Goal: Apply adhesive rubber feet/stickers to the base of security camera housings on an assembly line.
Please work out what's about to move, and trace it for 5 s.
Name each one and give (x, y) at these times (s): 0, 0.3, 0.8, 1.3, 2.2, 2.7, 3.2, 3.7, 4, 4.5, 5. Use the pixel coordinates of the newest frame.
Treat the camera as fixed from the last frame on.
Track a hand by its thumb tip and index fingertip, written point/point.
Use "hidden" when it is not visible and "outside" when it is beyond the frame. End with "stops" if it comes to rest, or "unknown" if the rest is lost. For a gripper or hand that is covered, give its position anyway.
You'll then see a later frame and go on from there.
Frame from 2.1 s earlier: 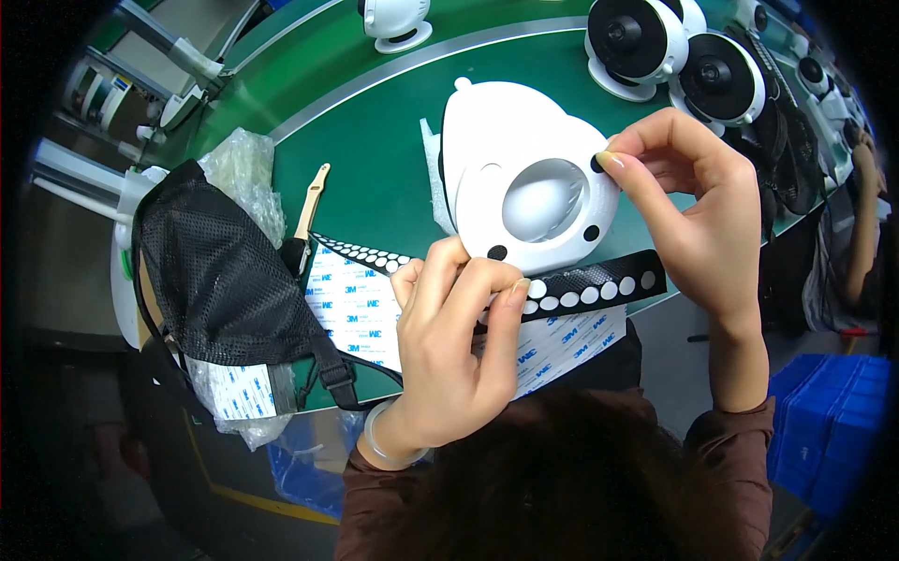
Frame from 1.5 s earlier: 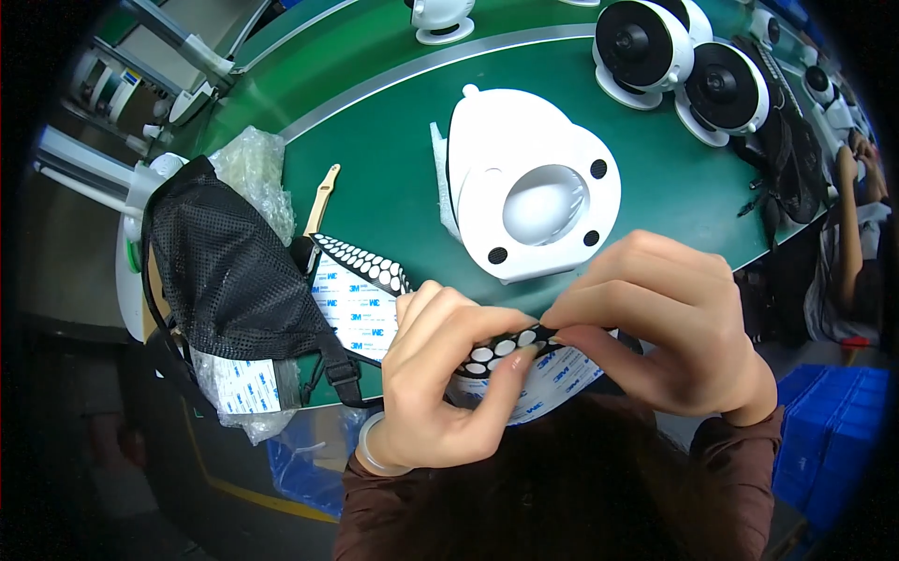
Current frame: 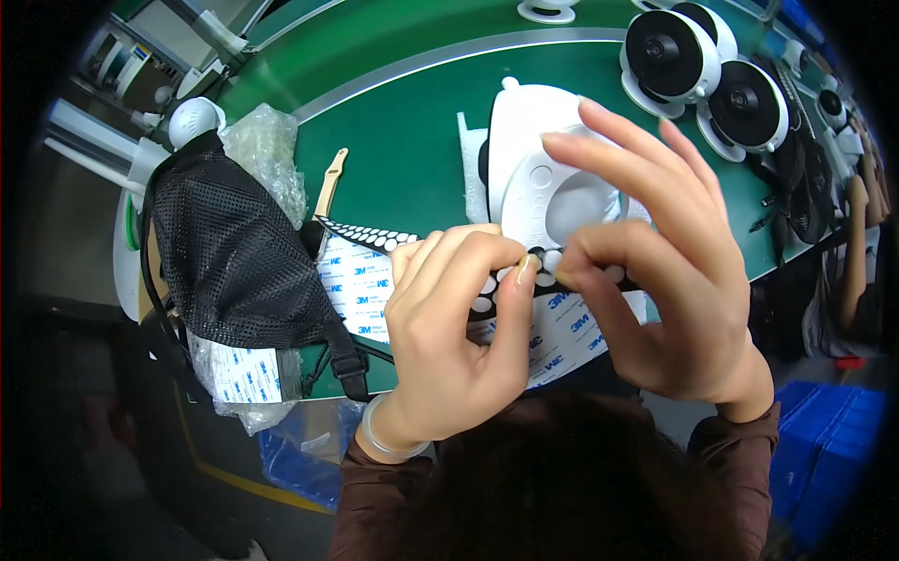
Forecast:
white camera housing with black face: (548, 168) (548, 168) (561, 162) (552, 160) (570, 170) (568, 166) (378, 25) outside outside stops
white camera housing with black face: (197, 122) (197, 122) (197, 122) (197, 122) (197, 122) (197, 122) (197, 122) (197, 122) (197, 122) (335, 4) (533, 148)
3M sheet of adhesive rubber feet: (541, 311) (544, 301) (545, 304) (544, 304) (554, 300) (558, 298) (402, 316) (377, 282) (384, 290) (376, 273) (463, 304)
left hand: (518, 268)/(514, 263) (523, 267)/(519, 265) (528, 268)/(524, 265) (525, 266)/(520, 268) (538, 267)/(531, 267) (539, 270)/(533, 266) (512, 361)/(512, 355) (514, 394)/(515, 381) (499, 396)/(507, 380) (495, 363)/(500, 351) (511, 294)/(509, 282)
right hand: (605, 272)/(605, 273) (592, 177)/(598, 165) (579, 168)/(587, 155) (577, 179)/(578, 172) (599, 175)/(602, 170) (590, 161)/(600, 83) (390, 16)/(396, 13) (505, 29)/(472, 30) (368, 36)/outside (372, 16)/(395, 6) (537, 79)/(560, 92)

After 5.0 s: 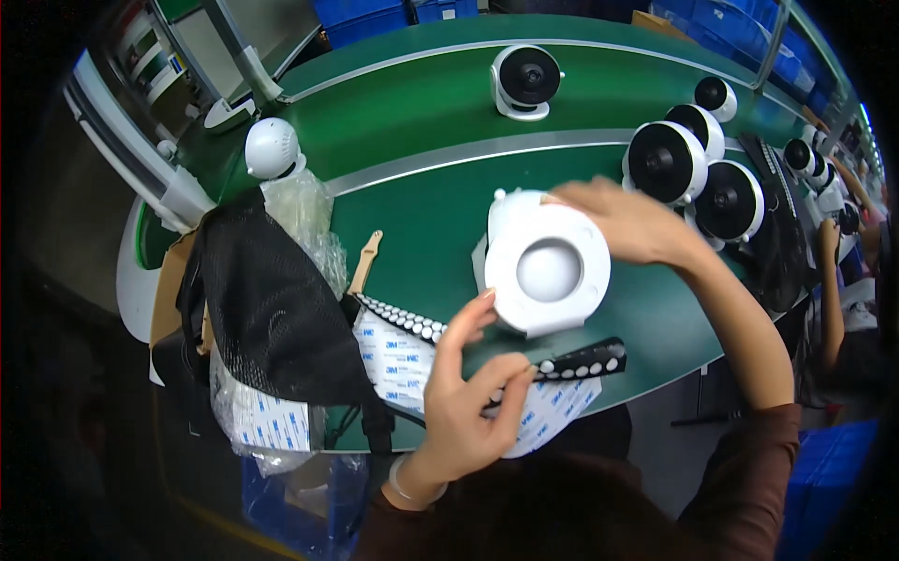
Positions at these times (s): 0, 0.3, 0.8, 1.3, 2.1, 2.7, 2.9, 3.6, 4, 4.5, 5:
3M sheet of adhesive rubber feet: (485, 381) (524, 405) (537, 402) (526, 401) (500, 388) (429, 369) (426, 368) (428, 370) (426, 370) (544, 421) (527, 404)
left hand: (522, 374)/(521, 365) (526, 386)/(526, 376) (553, 383)/(552, 382) (545, 382)/(546, 384) (518, 361)/(523, 354) (547, 356)/(553, 339) (548, 357)/(556, 340) (551, 358)/(559, 340) (538, 357)/(547, 338) (533, 401)/(547, 382) (538, 385)/(546, 376)
right hand: (551, 203)/(565, 204) (588, 381)/(586, 358) (593, 372)/(596, 366) (585, 374)/(588, 365) (605, 366)/(608, 359) (545, 303)/(550, 292) (550, 301)/(552, 292) (553, 303)/(554, 296) (549, 308)/(550, 298) (594, 390)/(583, 374) (594, 380)/(592, 366)

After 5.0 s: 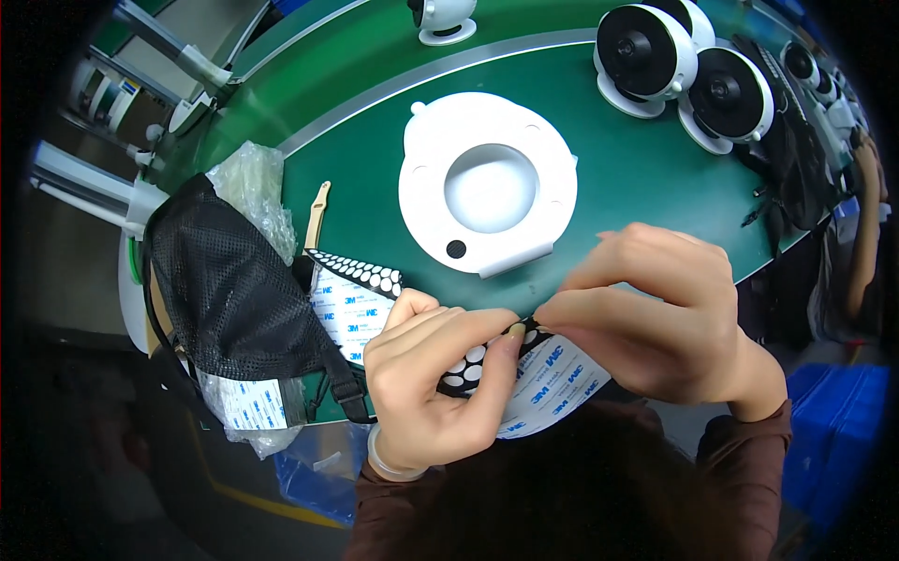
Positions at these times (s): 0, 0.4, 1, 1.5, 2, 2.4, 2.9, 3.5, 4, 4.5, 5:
white camera housing with black face: (487, 182) (487, 182) (487, 182) (498, 176) (496, 178) (496, 178) (496, 178) (496, 178) (500, 178) stops
3M sheet of adhesive rubber feet: (485, 362) (474, 356) (461, 343) (482, 327) (474, 351) (491, 376) (494, 347) (489, 347) (468, 328) (466, 339) (462, 364)
left hand: (502, 335)/(506, 323) (495, 330)/(500, 322) (484, 311)/(484, 300) (516, 293)/(517, 277) (504, 317)/(501, 301) (519, 349)/(523, 324) (526, 320)/(533, 303) (520, 313)/(523, 300) (504, 286)/(499, 272) (496, 299)/(491, 281) (487, 327)/(493, 308)
right hand: (576, 324)/(566, 306) (568, 325)/(557, 306) (600, 288)/(601, 278) (582, 197)/(588, 191) (601, 189)/(609, 146) (602, 307)/(582, 295) (596, 300)/(598, 285) (585, 313)/(592, 304) (564, 116)/(563, 117) (586, 117)/(580, 98) (587, 318)/(566, 301)

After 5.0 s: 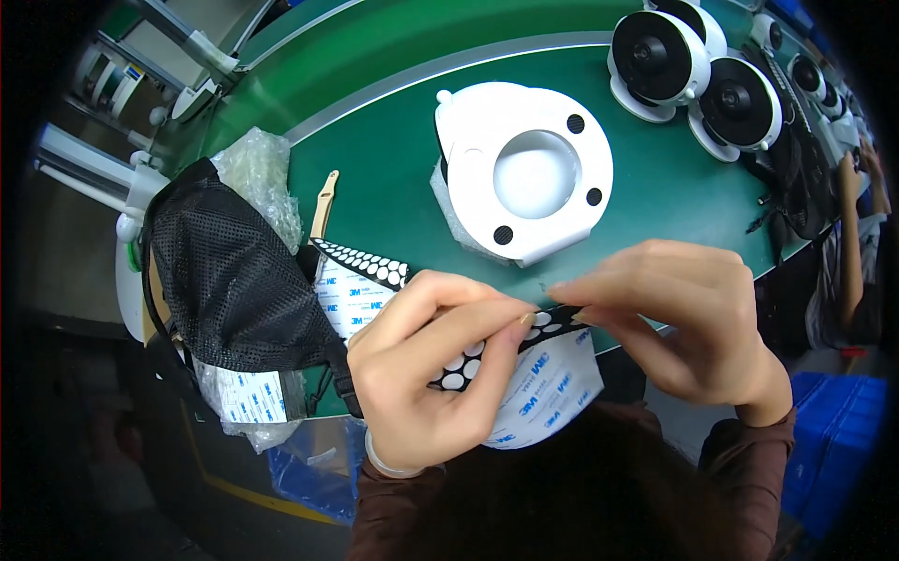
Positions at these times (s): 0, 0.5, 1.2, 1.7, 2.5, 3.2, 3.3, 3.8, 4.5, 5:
white camera housing with black face: (524, 171) (524, 171) (524, 171) (524, 171) (530, 170) (360, 28) (350, 31) (428, 11) outside outside
3M sheet of adhesive rubber feet: (478, 359) (475, 355) (459, 353) (469, 350) (467, 346) (362, 314) (359, 303) (394, 331) (499, 347) (497, 332)
round black rubber foot: hidden hidden hidden (546, 202) (490, 163) hidden hidden hidden hidden hidden
left hand: (503, 322)/(513, 302) (512, 318)/(517, 304) (503, 308)/(498, 298) (495, 296)/(495, 282) (503, 301)/(496, 287) (423, 379)/(406, 360) (417, 381)/(404, 366) (386, 327)/(385, 320) (549, 317)/(547, 301) (544, 297)/(539, 281)
right hand: (602, 316)/(585, 298) (594, 308)/(592, 299) (581, 302)/(573, 282) (564, 207)/(568, 189) (519, 139)/(507, 85) (360, 37)/(359, 28) (385, 37)/(385, 37) (469, 40)/(447, 42) (616, 308)/(622, 290) (651, 317)/(655, 299)

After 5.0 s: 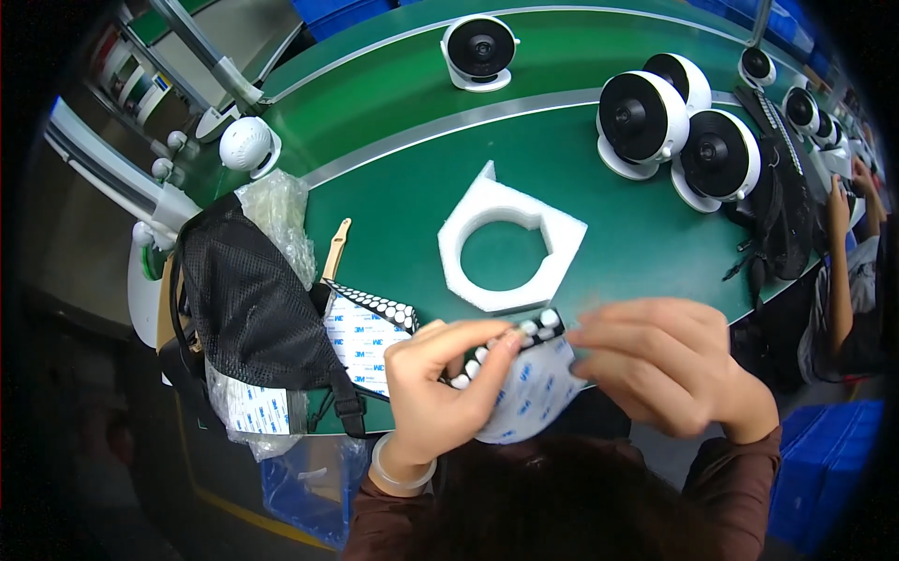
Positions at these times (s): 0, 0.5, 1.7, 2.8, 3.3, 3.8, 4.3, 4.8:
white camera housing with black face: (249, 146) (249, 146) (249, 146) (249, 146) (342, 73) (480, 203) (516, 255) (517, 253)
3M sheet of adhesive rubber feet: (471, 369) (516, 354) (494, 400) (507, 399) (473, 403) (512, 404) (565, 390) (543, 389)
round black rubber foot: hidden (721, 226) (513, 306) hidden hidden (514, 101) (569, 87) (510, 326)
left hand: (512, 343)/(508, 329) (473, 365)/(460, 278) (438, 421)/(434, 363) (420, 348)/(415, 345) (433, 376)/(432, 371) (449, 376)/(453, 359) (531, 354)/(530, 342) (524, 360)/(523, 344)
right hand: (600, 362)/(597, 347) (675, 335)/(726, 221) (553, 378)/(528, 305) (391, 140)/(387, 45) (366, 99)/(343, 43) (522, 165)/(530, 102) (559, 171)/(581, 104) (528, 319)/(528, 316)

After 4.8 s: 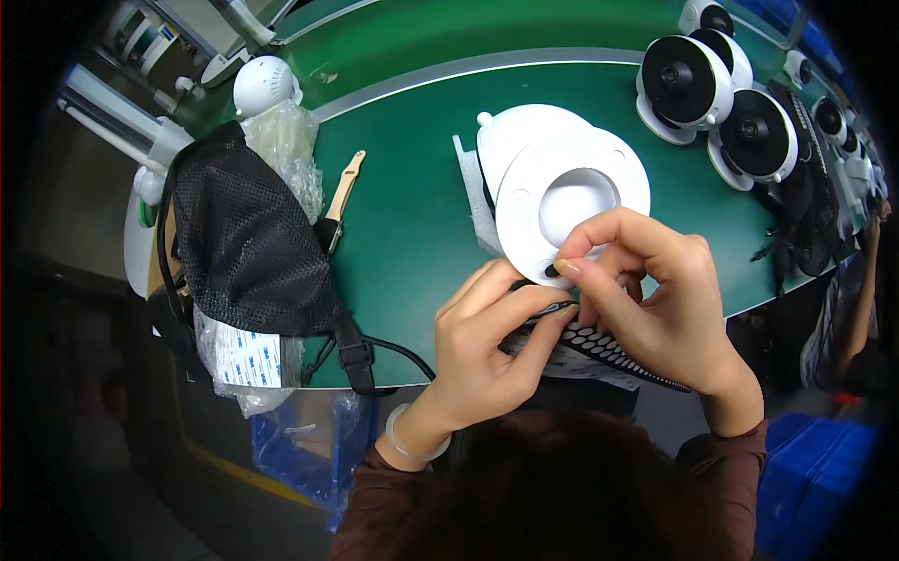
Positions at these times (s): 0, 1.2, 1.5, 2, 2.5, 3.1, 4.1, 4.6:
3M sheet of adhesive rubber feet: (579, 348) (547, 373) (557, 372) (569, 376) (566, 357) (581, 347) (570, 361) (567, 367)
left hand: (559, 313)/(561, 294) (518, 349)/(516, 335) (508, 356)/(526, 334) (525, 366)/(540, 339) (527, 340)/(538, 322) (524, 313)/(535, 293) (505, 348)/(518, 330) (521, 352)/(529, 336)
right hand: (575, 264)/(575, 261) (572, 366)/(570, 328) (572, 357)/(576, 338) (576, 357)/(587, 339) (582, 323)/(589, 317) (642, 234)/(645, 229) (643, 307)/(658, 273) (574, 345)/(587, 331)

